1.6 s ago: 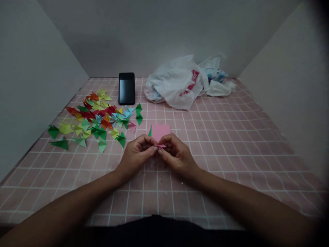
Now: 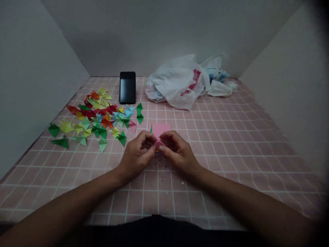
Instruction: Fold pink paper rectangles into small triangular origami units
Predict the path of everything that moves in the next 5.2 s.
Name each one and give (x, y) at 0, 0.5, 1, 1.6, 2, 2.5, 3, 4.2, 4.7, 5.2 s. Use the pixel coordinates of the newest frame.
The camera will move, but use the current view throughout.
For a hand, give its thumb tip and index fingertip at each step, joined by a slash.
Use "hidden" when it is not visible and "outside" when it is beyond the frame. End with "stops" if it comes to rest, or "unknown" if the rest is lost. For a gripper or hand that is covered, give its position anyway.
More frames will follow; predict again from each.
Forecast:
left hand: (158, 146)/(156, 143) (159, 144)/(157, 144) (158, 144)/(156, 141) (157, 145)/(156, 145) (156, 144)/(156, 146) (158, 144)/(157, 144) (157, 146)/(156, 148) (156, 146)/(155, 151) (158, 149)/(157, 153) (162, 151)/(158, 151)
right hand: (159, 147)/(160, 142) (160, 146)/(163, 146) (160, 146)/(161, 144) (165, 142)/(163, 148) (162, 144)/(161, 150) (164, 144)/(164, 151) (162, 146)/(162, 153) (158, 151)/(161, 154) (160, 150)/(162, 156) (162, 150)/(164, 157)

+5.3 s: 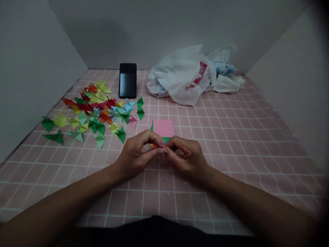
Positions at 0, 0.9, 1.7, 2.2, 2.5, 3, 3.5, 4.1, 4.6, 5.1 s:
small folded pink paper: (164, 148) (163, 147) (162, 147) (162, 149) (161, 147) (161, 144) (160, 148) (163, 141) stops
left hand: (164, 149)/(160, 148) (163, 148)/(150, 144) (163, 146)/(155, 140) (165, 149)/(157, 141) (164, 148)/(156, 143) (160, 140)/(159, 144) (162, 142)/(160, 145) (162, 141)/(162, 146) (160, 144)/(160, 140) (158, 142)/(158, 143)
right hand: (165, 148)/(169, 157) (165, 149)/(165, 158) (164, 151)/(165, 156) (164, 153)/(162, 157) (163, 150)/(163, 153) (165, 147)/(165, 154) (166, 146)/(165, 153) (168, 139)/(169, 146) (165, 144)/(166, 146) (165, 145)/(165, 148)

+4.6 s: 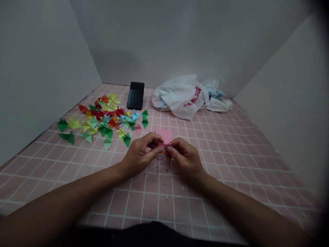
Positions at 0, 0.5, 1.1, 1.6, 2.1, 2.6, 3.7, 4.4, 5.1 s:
left hand: (163, 148)/(164, 144) (162, 146)/(161, 147) (163, 147)/(162, 149) (162, 148)/(162, 152) (164, 149)/(164, 147) (164, 147)/(164, 148) (161, 149)/(161, 152) stops

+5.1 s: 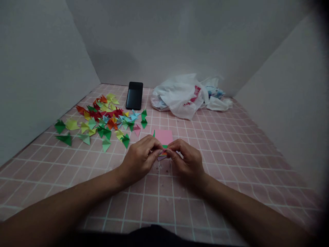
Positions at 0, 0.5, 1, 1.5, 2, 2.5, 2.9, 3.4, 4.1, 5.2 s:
left hand: (161, 148)/(162, 152) (161, 151)/(162, 151) (163, 149)/(162, 154) (166, 152)/(164, 152) (163, 151)/(162, 146) (158, 142)/(161, 144) (164, 150)/(161, 153) (161, 145)/(158, 154) (167, 149)/(161, 151) (166, 150)/(163, 153)

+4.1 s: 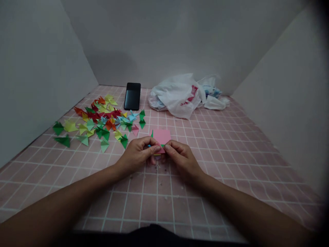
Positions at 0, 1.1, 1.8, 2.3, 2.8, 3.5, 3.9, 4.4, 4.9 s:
small folded pink paper: (161, 150) (162, 151) (160, 157) (158, 155) (157, 152) (160, 149) (163, 157) (161, 148) (161, 146)
left hand: (165, 148)/(159, 151) (163, 149)/(161, 153) (163, 153)/(161, 159) (158, 150)/(156, 155) (161, 143)/(155, 156) (162, 143)/(157, 153) (165, 154)/(157, 161) (162, 148)/(156, 156) (162, 144)/(157, 154)
right hand: (164, 146)/(164, 156) (162, 149)/(166, 158) (159, 154)/(165, 153) (153, 160)/(162, 166) (157, 156)/(159, 166) (158, 152)/(162, 163) (160, 149)/(167, 160) (158, 151)/(166, 159) (164, 146)/(164, 154)

